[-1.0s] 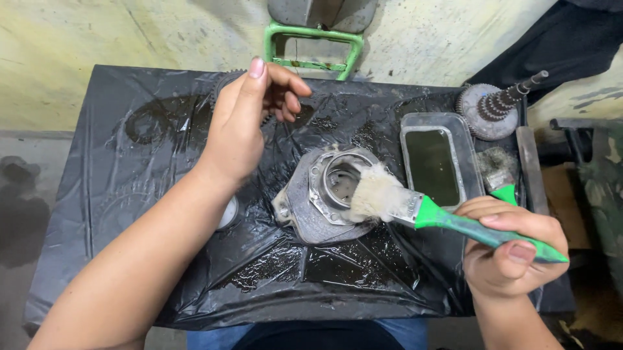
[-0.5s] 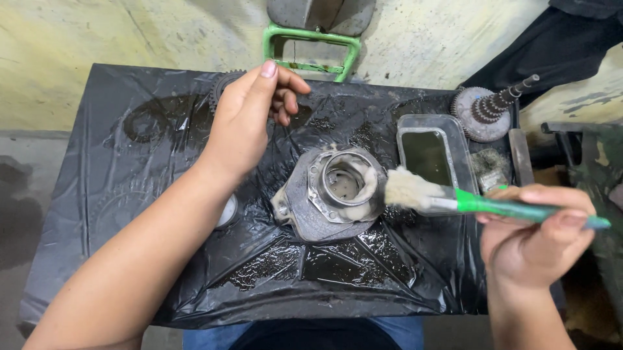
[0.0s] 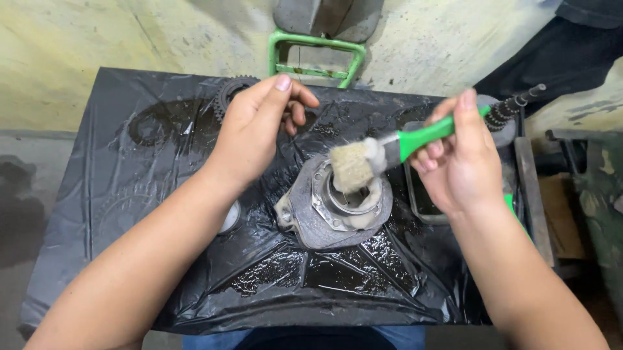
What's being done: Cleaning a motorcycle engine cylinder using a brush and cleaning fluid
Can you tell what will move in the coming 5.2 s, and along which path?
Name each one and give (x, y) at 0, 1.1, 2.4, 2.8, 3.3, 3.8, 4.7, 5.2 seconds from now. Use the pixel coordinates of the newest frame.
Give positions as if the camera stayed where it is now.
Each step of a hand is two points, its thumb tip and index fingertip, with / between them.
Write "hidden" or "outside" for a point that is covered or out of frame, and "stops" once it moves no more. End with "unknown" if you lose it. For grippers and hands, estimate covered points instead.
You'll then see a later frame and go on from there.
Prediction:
green-handled paintbrush with pale bristles: (407, 144) (428, 111) (382, 146) (379, 149) (406, 133) (403, 135) (362, 187) (387, 164)
right hand: (468, 94)/(435, 124) (498, 66)/(462, 90) (431, 120)/(415, 119) (419, 119)/(404, 121) (449, 101)/(437, 107) (458, 98)/(437, 107) (388, 126)/(382, 132) (417, 107)/(409, 104)

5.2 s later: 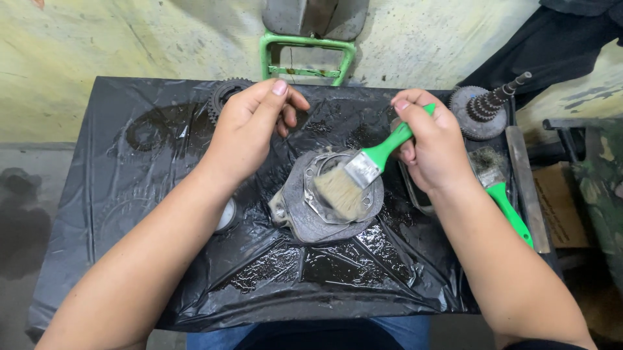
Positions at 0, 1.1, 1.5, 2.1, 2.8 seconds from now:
green-handled paintbrush with pale bristles: (375, 158) (384, 145) (393, 138) (407, 122) (389, 138)
right hand: (400, 102)/(393, 100) (408, 95)/(398, 95) (414, 91)/(404, 93) (430, 82)/(417, 86) (430, 108)/(414, 106)

